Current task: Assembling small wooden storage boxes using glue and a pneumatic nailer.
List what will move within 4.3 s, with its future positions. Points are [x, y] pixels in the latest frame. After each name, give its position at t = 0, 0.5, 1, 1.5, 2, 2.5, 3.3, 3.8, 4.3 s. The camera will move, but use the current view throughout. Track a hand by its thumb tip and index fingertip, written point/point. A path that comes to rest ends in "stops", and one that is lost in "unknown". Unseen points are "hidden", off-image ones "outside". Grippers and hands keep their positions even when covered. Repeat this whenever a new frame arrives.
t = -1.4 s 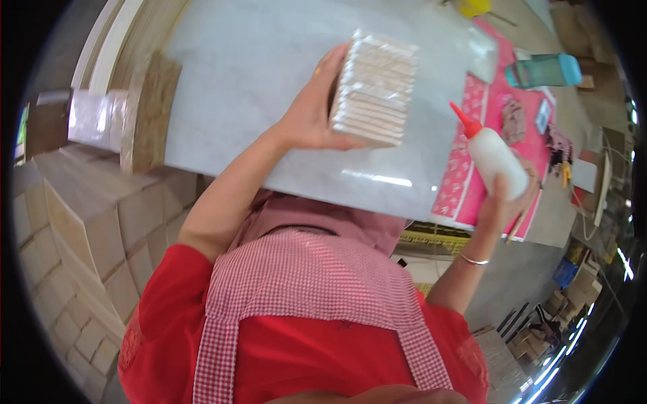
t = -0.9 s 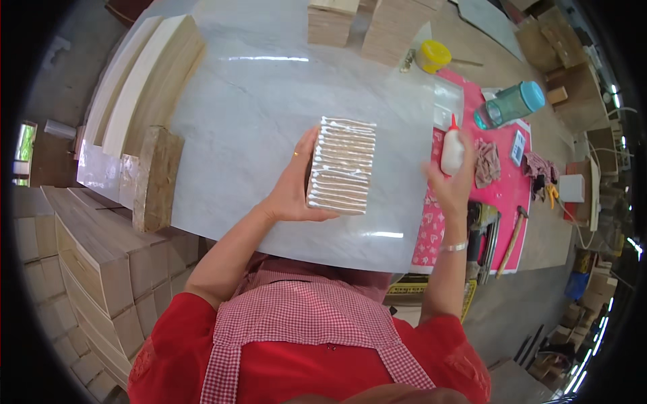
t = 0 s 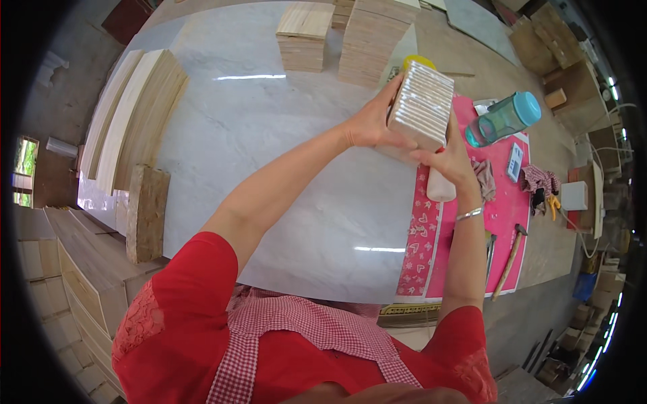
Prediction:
small wooden end panel: hidden hidden [420, 165] [371, 215] [378, 223] [371, 232] [288, 229] stops
long pale wooden plank: [125, 113] [125, 113] [125, 113] [125, 107] [177, 201] [180, 200] [190, 250] [196, 250] [197, 252]
left hand: [412, 150]/[404, 72] [390, 152]/[373, 106] [389, 196]/[398, 138] [149, 118]/[128, 104] [192, 214]/[182, 181] [261, 240]/[264, 203] [272, 272]/[276, 213] [270, 268]/[277, 212] unknown
right hand: [412, 155]/[440, 97] [411, 158]/[444, 133] [426, 172]/[437, 157] [374, 227]/[381, 215] [368, 234]/[376, 227] [358, 238]/[366, 226] [271, 247]/[295, 208] [271, 245]/[292, 207] [273, 244]/[289, 207]

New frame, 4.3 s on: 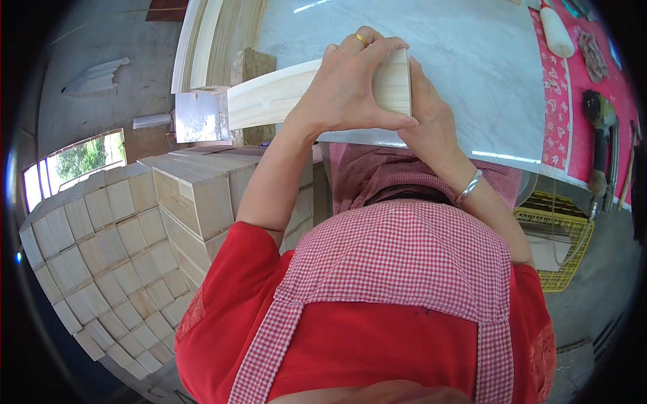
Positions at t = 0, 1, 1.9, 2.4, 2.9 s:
right hand: [400, 109]/[411, 60] [395, 110]/[415, 58] [419, 108]/[417, 65] [397, 54]/[387, 69] [398, 68]/[385, 58]

